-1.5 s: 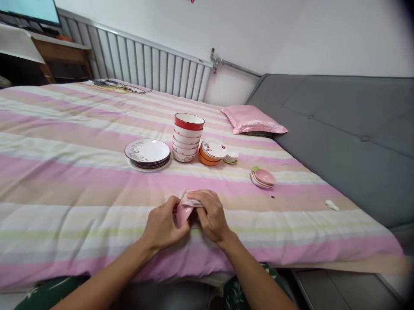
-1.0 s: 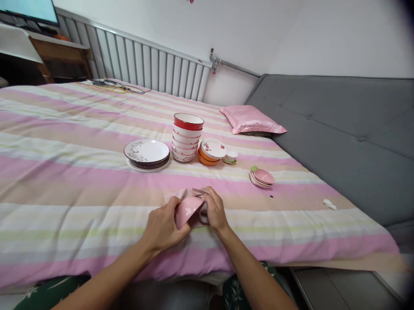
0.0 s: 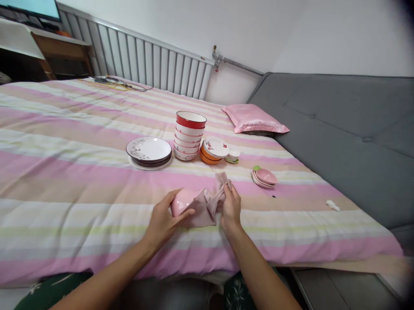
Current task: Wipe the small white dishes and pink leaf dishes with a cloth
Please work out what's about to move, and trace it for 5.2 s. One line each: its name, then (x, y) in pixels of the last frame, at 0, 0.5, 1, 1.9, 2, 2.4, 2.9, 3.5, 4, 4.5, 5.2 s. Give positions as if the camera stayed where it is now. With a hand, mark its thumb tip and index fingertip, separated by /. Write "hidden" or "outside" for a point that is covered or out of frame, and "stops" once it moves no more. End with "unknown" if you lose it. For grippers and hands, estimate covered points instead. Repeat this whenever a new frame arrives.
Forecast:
pink leaf dish: (183, 202) (181, 209) (187, 203) (189, 207) (190, 206) (185, 208) (180, 211) (184, 200) (179, 202) (175, 205) (194, 208)
pale pink cloth: (208, 205) (193, 201) (205, 206) (204, 203) (205, 204) (201, 205) (191, 205) (203, 208) (197, 203) (194, 207) (214, 196)
left hand: (194, 208)/(186, 190) (197, 211)/(190, 196) (195, 208)/(189, 193) (198, 214)/(193, 196) (197, 215)/(192, 194) (197, 214)/(190, 199) (194, 212)/(192, 195) (191, 203)/(187, 194) (186, 202)/(178, 189) (178, 193)/(173, 192) (198, 215)/(194, 198)
right hand: (224, 184)/(223, 179) (204, 201)/(194, 203) (210, 191)/(204, 195) (206, 194)/(198, 198) (207, 192)/(202, 200) (204, 195)/(195, 197) (202, 201)/(194, 208) (208, 190)/(204, 196) (199, 198)/(190, 196) (199, 193)/(193, 198) (228, 181)/(223, 182)

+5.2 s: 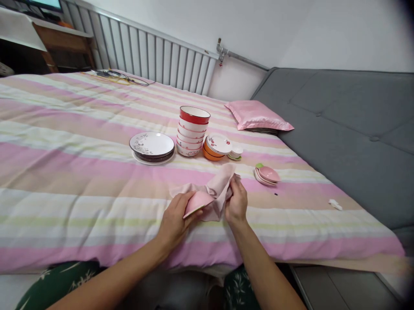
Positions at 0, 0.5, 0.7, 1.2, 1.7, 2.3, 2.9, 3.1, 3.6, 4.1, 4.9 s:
pink leaf dish: (197, 202) (185, 209) (181, 212) (184, 206) (189, 204) (192, 203) (194, 200) (194, 200) (190, 207) (194, 200) (192, 202)
pale pink cloth: (217, 191) (192, 207) (188, 207) (194, 200) (199, 200) (198, 208) (201, 208) (202, 208) (197, 210) (201, 207) (200, 203)
left hand: (201, 209)/(197, 193) (189, 211)/(193, 199) (186, 211)/(191, 201) (187, 205)/(190, 200) (189, 206)/(191, 185) (192, 208)/(190, 181) (193, 207)/(191, 181) (193, 208)/(192, 181) (191, 208)/(192, 182) (192, 207)/(191, 182) (193, 213)/(192, 188)
right hand: (232, 177)/(226, 178) (207, 204)/(188, 198) (196, 202)/(185, 196) (201, 198)/(192, 188) (206, 199)/(198, 187) (202, 202)/(189, 191) (209, 204)/(194, 194) (209, 203)/(195, 190) (196, 203)/(184, 195) (209, 205)/(193, 188) (206, 197)/(195, 188)

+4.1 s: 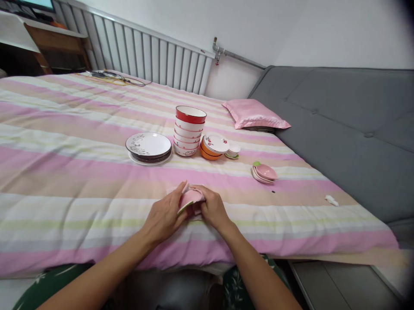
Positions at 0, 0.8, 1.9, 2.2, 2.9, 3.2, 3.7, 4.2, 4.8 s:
pale pink cloth: (198, 207) (197, 202) (206, 206) (201, 204) (203, 201) (205, 202) (206, 201) (205, 199) (198, 200)
left hand: (189, 207)/(187, 182) (190, 212)/(189, 188) (193, 213)/(190, 194) (189, 214)/(190, 197) (189, 212)/(190, 199) (190, 213)/(190, 198) (192, 213)/(190, 192) (193, 217)/(191, 189) (190, 213)/(189, 190)
right hand: (205, 204)/(190, 188) (202, 197)/(191, 188) (209, 199)/(197, 188) (206, 201)/(191, 188) (205, 200)/(191, 188) (209, 201)/(194, 188) (209, 200)/(195, 187) (207, 199)/(199, 188) (204, 198)/(192, 189)

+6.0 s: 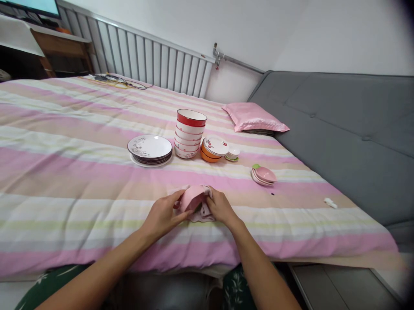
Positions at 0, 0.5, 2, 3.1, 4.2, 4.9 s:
pink leaf dish: (191, 199) (187, 203) (189, 201) (184, 207) (183, 208) (187, 203)
pale pink cloth: (203, 209) (197, 200) (200, 210) (191, 205) (189, 208) (196, 200)
left hand: (192, 210)/(190, 190) (189, 214)/(190, 193) (191, 209)/(189, 195) stops
right hand: (209, 198)/(199, 191) (201, 198)/(193, 189) (203, 197)/(197, 194) (195, 201)/(185, 193) (193, 202)/(184, 197) (201, 194)/(195, 187)

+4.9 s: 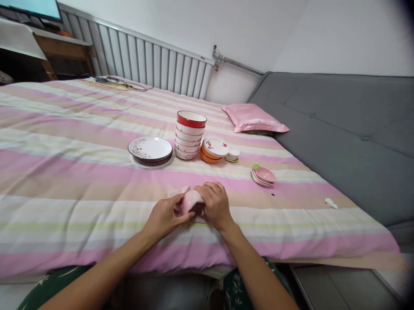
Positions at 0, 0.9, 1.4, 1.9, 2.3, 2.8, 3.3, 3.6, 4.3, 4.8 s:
pink leaf dish: (188, 204) (187, 199) (190, 203) (184, 204) (185, 206) (191, 203) (190, 212) (191, 213) (186, 202) (184, 201)
pale pink cloth: (196, 201) (203, 205) (213, 197) (204, 201) (206, 200) (202, 195) (192, 201) (190, 202) (203, 213) (201, 211)
left hand: (193, 213)/(191, 197) (188, 207)/(188, 194) (179, 211)/(186, 196) (186, 209)/(186, 196) (181, 201)/(183, 197) (191, 205)/(189, 196) (186, 210)/(189, 206) (184, 209)/(188, 208) (178, 200)/(184, 194) (179, 200)/(182, 194)
right hand: (201, 195)/(195, 188) (211, 194)/(199, 187) (220, 179)/(217, 179) (204, 189)/(197, 193) (208, 186)/(201, 189) (205, 190)/(201, 189) (197, 202)/(194, 200) (206, 206)/(191, 210) (203, 200)/(192, 192) (204, 201)/(195, 189)

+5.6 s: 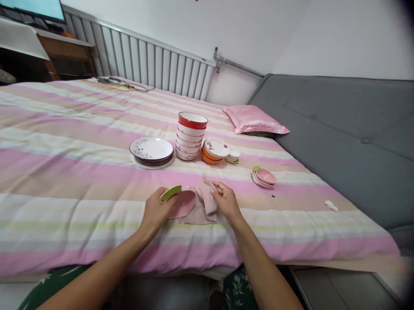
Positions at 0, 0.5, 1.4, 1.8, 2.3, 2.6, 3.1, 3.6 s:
pink leaf dish: (179, 202) (185, 200) (187, 205) stops
pale pink cloth: (204, 204) (206, 196) (201, 202) (192, 197) (193, 197) (200, 207) (193, 193) (193, 196)
left hand: (177, 195)/(174, 197) (189, 199)/(179, 196) (195, 209)/(184, 199) (193, 207)/(184, 199) (195, 210)/(187, 198) stops
right hand: (211, 190)/(208, 183) (216, 184)/(218, 177) (206, 194)/(195, 189) (200, 206)/(186, 190) (197, 203)/(187, 191) (202, 201)/(192, 187) (200, 205)/(189, 189) (198, 205)/(187, 191)

